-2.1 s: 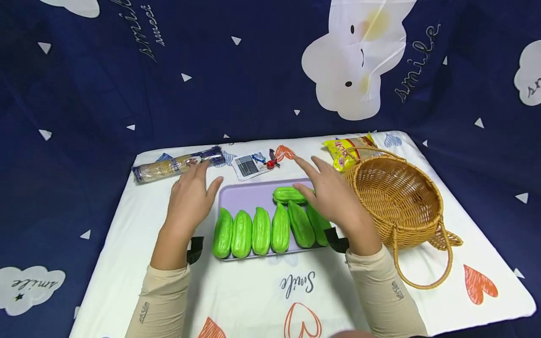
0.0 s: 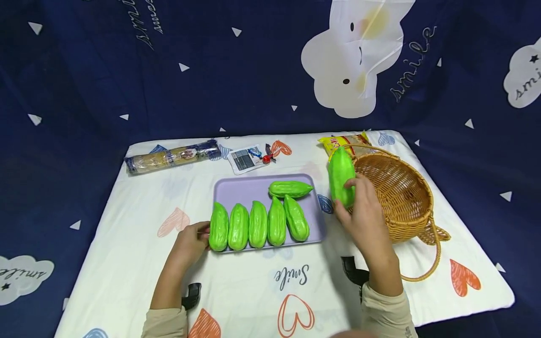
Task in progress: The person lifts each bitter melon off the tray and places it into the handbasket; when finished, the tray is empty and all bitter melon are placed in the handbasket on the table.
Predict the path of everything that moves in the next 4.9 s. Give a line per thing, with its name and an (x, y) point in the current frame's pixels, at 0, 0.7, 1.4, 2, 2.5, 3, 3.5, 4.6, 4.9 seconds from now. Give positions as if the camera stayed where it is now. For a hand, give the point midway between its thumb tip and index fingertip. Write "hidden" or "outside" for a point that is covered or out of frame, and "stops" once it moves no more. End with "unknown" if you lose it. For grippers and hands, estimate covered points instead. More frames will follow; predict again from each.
green bitter melon: (341, 177) (365, 176) (401, 204) stops
green bitter melon: (296, 219) (296, 219) (296, 219) (295, 218) (295, 216) (320, 187) (366, 172) (368, 191) (368, 191)
right hand: (338, 196) (362, 189) (329, 196) (294, 221) (293, 223) (321, 198) (365, 183) (297, 208) (269, 227)

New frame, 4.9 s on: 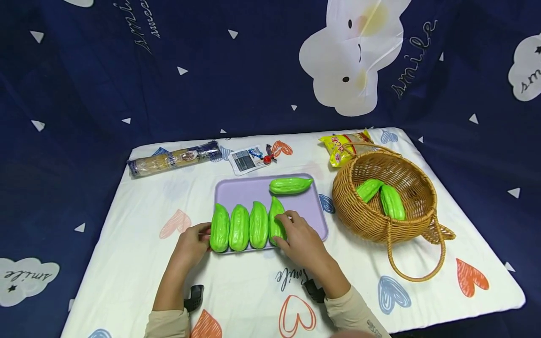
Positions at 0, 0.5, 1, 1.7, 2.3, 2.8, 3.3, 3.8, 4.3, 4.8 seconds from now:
green bitter melon: (277, 222) (280, 220) (290, 208) (366, 169) (364, 186) (375, 197) stops
green bitter melon: (259, 224) (259, 224) (259, 224) (259, 224) (259, 224) (259, 224) (258, 225) (259, 225) (273, 211) (357, 173)
right hand: (269, 228) (272, 228) (287, 218) (359, 182) (356, 184) (286, 209) (249, 233) (250, 235) (270, 223) (350, 190)

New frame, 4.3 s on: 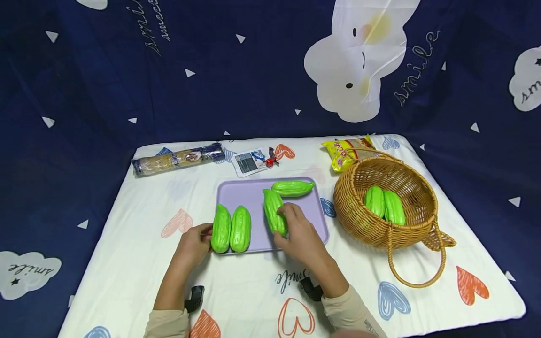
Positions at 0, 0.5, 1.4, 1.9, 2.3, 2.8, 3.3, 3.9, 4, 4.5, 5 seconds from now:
green bitter melon: (275, 212) (359, 177) (360, 184) stops
green bitter melon: (240, 229) (240, 229) (240, 229) (240, 229) (241, 228) (241, 227) (243, 227) (264, 211) (282, 198) (375, 173) (370, 195)
right hand: (272, 224) (352, 193) (344, 195) (253, 226) (232, 240) (230, 240) (237, 237) (263, 221) (280, 212) (368, 189) (363, 192)

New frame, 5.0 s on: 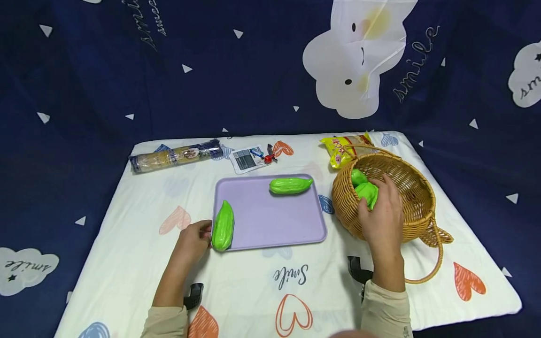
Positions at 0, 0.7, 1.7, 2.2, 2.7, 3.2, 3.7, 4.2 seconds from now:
green bitter melon: (223, 226) (223, 226) (227, 223) (264, 197) (360, 169) (367, 183) stops
right hand: (361, 189) (229, 228) (222, 238) (260, 213) (351, 184) (358, 187) (288, 188) (289, 192)

